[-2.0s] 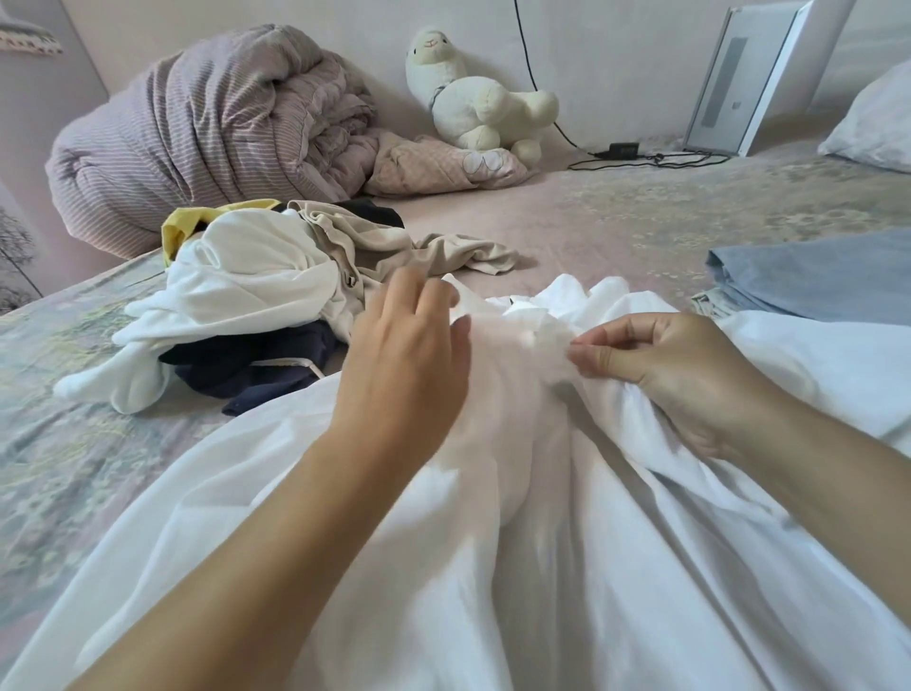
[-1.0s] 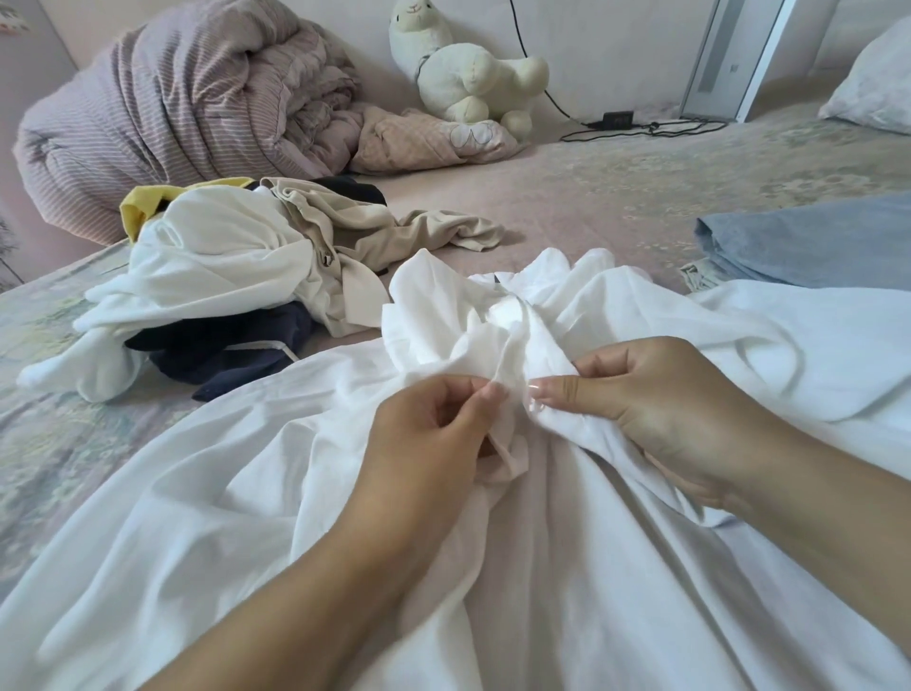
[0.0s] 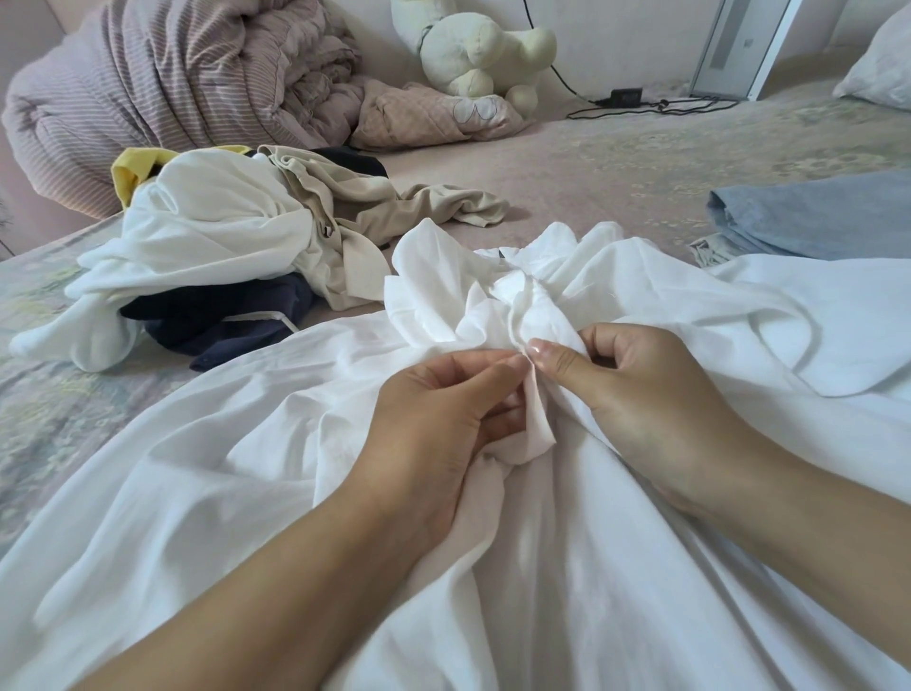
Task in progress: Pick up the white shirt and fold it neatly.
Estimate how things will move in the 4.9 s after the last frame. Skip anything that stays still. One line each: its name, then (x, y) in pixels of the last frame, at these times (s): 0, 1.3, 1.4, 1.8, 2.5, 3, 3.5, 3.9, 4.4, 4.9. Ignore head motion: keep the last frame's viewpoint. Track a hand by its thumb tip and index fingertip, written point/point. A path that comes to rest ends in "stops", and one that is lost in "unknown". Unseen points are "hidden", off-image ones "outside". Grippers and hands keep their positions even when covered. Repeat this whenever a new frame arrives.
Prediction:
white button-up shirt: (527, 477) (534, 490) (535, 490) (535, 491) (531, 494) (530, 492) (556, 515) (591, 569) (656, 608) (600, 611)
left hand: (525, 369)/(533, 377) (552, 361)/(530, 340) (554, 361)/(537, 346) (546, 359)/(549, 373) (521, 336)/(524, 344) (533, 338)/(527, 354) (587, 476)/(504, 445) (619, 601)/(536, 548) outside/(633, 610) (586, 542)/(565, 586)
right hand: (530, 340)/(539, 383) (542, 350)/(551, 347) (544, 353)/(553, 349) (544, 349)/(551, 329) (567, 294)/(578, 272) (532, 350)/(535, 364) (619, 447)/(626, 411) (631, 426)/(673, 435) (677, 490)/(684, 517) (603, 560)/(643, 596)

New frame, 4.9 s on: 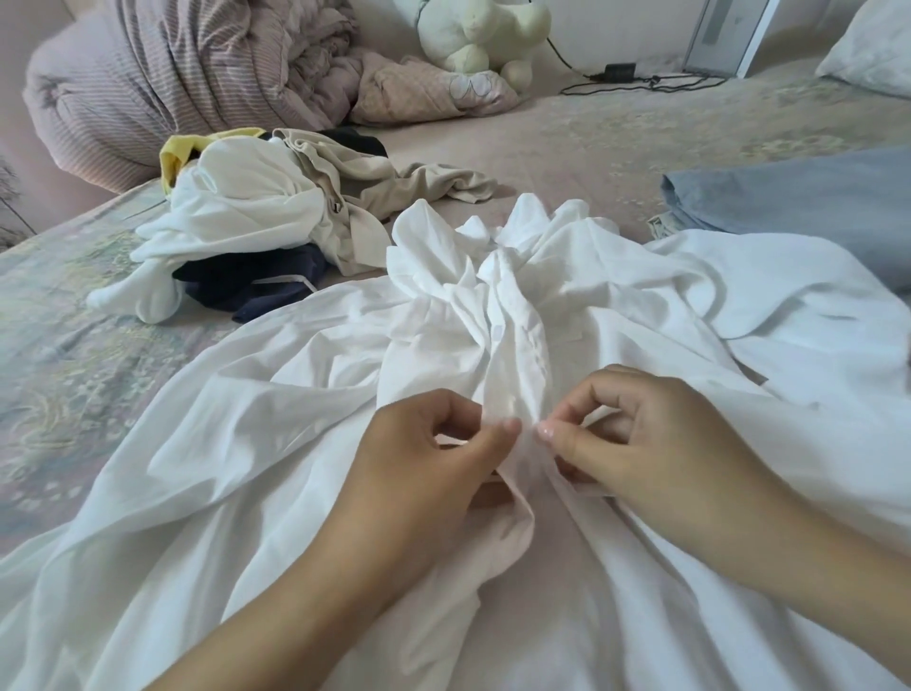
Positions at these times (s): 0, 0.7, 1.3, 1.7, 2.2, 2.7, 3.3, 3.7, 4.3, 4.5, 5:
white button-up shirt: (527, 456) (538, 470) (550, 472) (552, 478) (558, 477) (551, 461) (547, 478) (539, 456) (535, 471) (533, 473) (536, 462)
left hand: (520, 416)/(507, 447) (513, 419)/(572, 453) (532, 448)/(550, 452) (539, 450)/(548, 467) (549, 448)/(560, 462) (519, 409)/(526, 436) (539, 524)/(519, 527) (540, 499)/(542, 515) (578, 557)/(587, 557) (586, 565)/(594, 555) (578, 550)/(539, 529)
right hand: (530, 426)/(551, 444) (536, 421)/(548, 451) (542, 421)/(554, 457) (536, 425)/(528, 459) (549, 427)/(539, 460) (551, 415)/(539, 413) (668, 499)/(672, 510) (601, 516)/(616, 519) (579, 543)/(601, 548) (599, 564)/(597, 539) (577, 533)/(563, 553)

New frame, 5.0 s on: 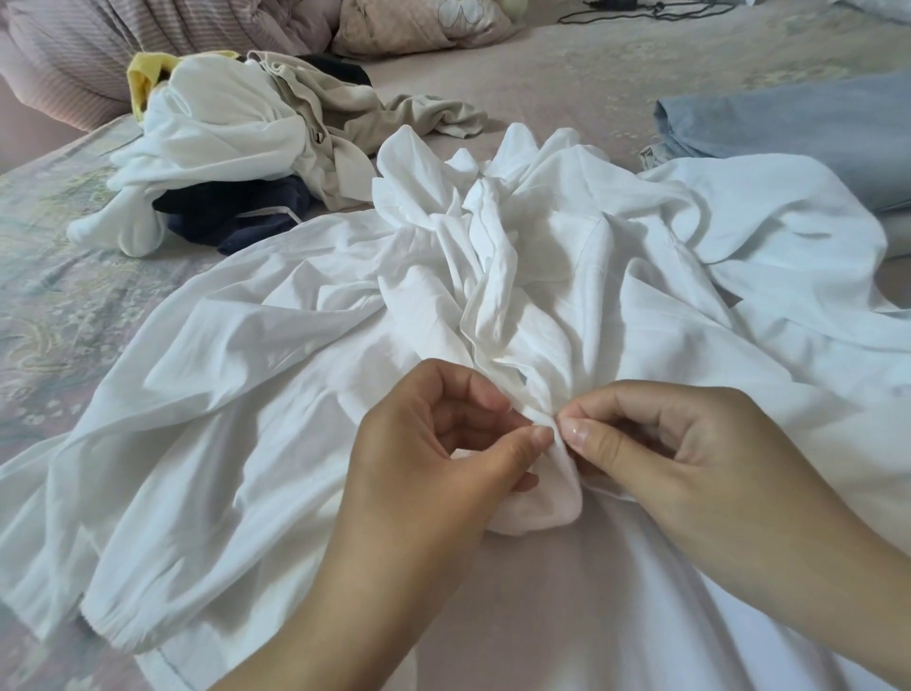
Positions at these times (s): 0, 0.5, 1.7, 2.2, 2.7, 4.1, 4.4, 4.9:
white button-up shirt: (512, 356) (516, 346) (512, 350) (511, 350) (509, 344) hidden (520, 688) outside
left hand: (549, 434)/(513, 413) (569, 433)/(552, 418) (562, 412)/(573, 407) (570, 416)/(587, 431) (528, 369)/(542, 419) unknown
right hand: (548, 415)/(535, 435) (574, 428)/(545, 445) (586, 404)/(551, 395) (563, 396)/(550, 391) (547, 381)/(560, 355) unknown

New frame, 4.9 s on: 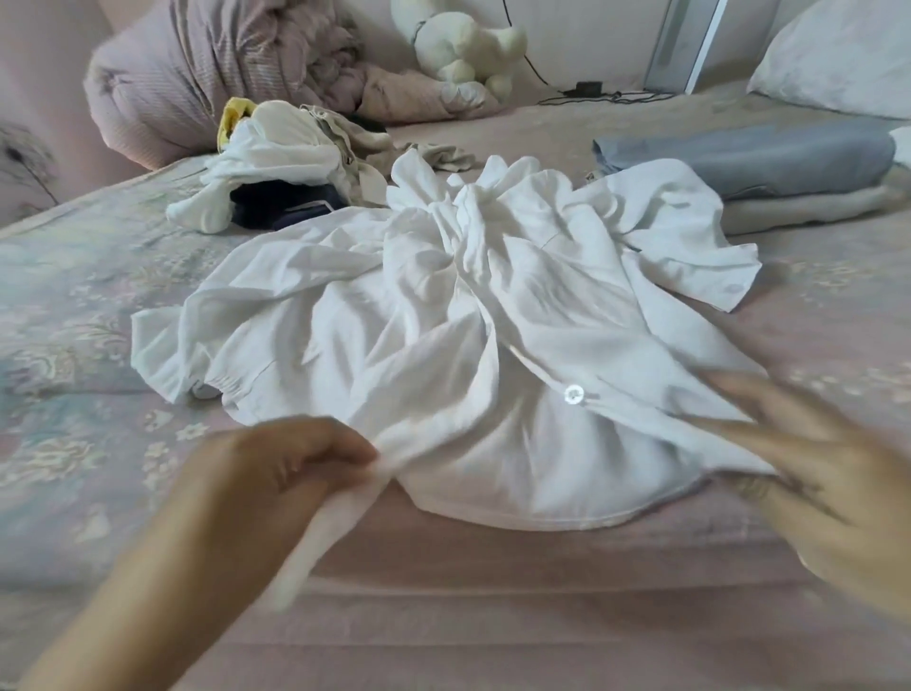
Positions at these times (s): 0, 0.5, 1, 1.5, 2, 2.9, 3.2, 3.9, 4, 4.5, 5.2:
white button-up shirt: (477, 321) (481, 358) (486, 365) (488, 375) (488, 387) (491, 388) (495, 379) (494, 340) (499, 325) (510, 293) (510, 277)
left hand: (392, 481)/(385, 444) (474, 439)/(471, 449) (512, 469)/(485, 466) (493, 441)/(515, 462) (502, 453)/(527, 463) (523, 440)/(529, 470) (505, 416)/(524, 465) (498, 273)/(492, 232) (495, 275)/(487, 234) (494, 291)/(492, 264) (496, 306)/(492, 265)
right hand: (697, 485)/(636, 424) (675, 470)/(661, 467) (501, 464)/(526, 448) (515, 431)/(517, 456) (511, 435)/(518, 462) (526, 423)/(517, 456) (530, 416)/(520, 435) (528, 281)/(526, 243) (530, 277)/(529, 253) (527, 276)/(533, 267) (487, 187)/(510, 191)

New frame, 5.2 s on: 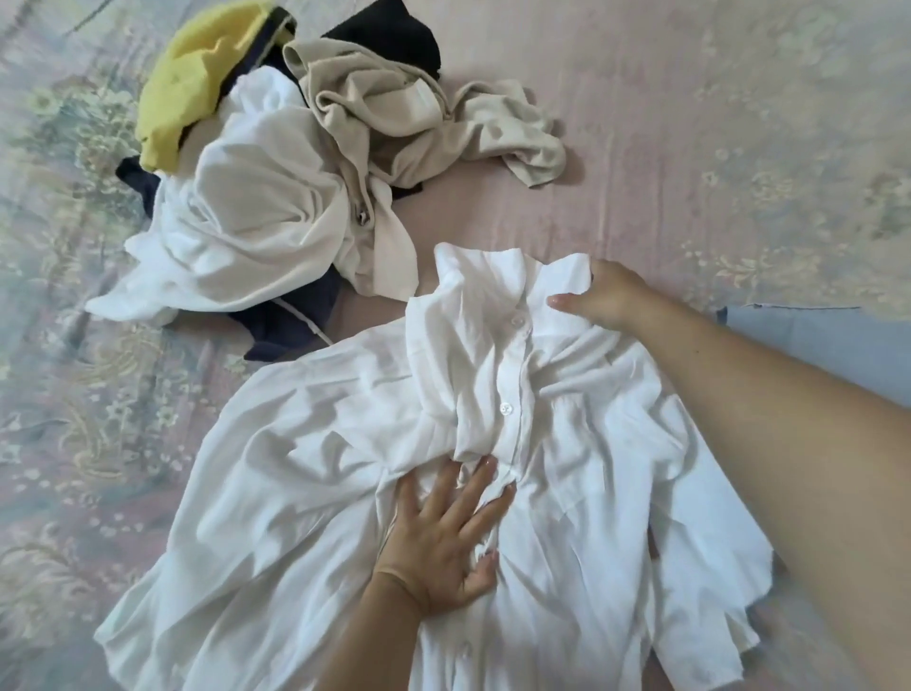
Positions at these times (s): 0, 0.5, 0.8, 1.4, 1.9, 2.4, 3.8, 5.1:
white button-up shirt: (515, 527) (562, 545) hidden hidden hidden hidden hidden hidden
left hand: (489, 549)/(505, 478) (525, 423)/(488, 344) unknown
right hand: (552, 295)/(583, 282) (659, 203)/(667, 191) unknown

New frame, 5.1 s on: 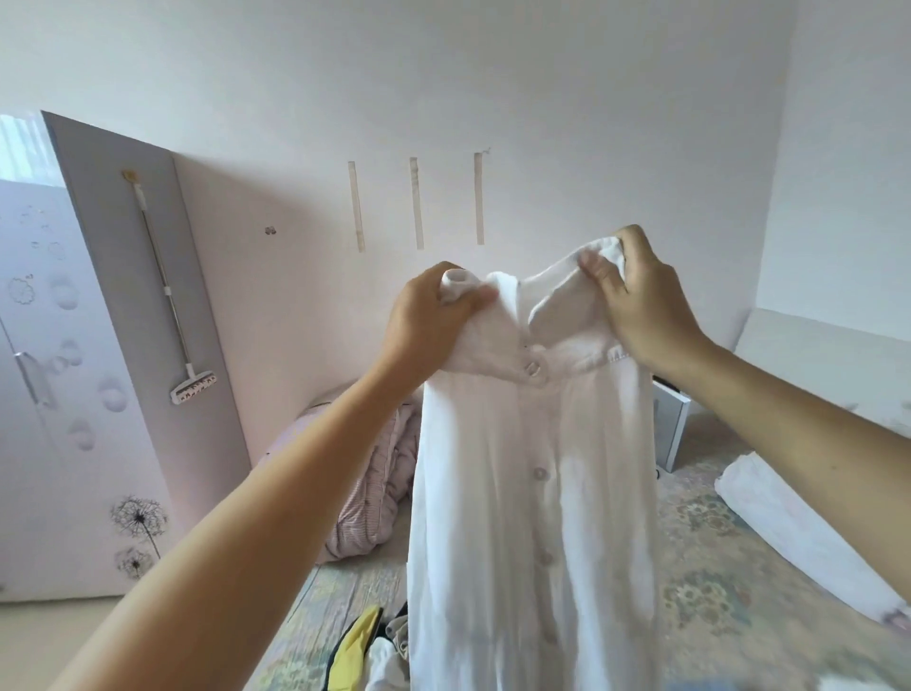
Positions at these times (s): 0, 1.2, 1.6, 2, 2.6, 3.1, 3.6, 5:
white button-up shirt: (538, 549) (641, 674) outside outside outside outside outside outside
left hand: (492, 288)/(481, 296) (568, 541)/(559, 543) (544, 559)/(527, 553) outside outside outside outside outside
right hand: (586, 251)/(600, 266) (618, 524)/(631, 535) (594, 557)/(601, 544) outside outside outside outside outside

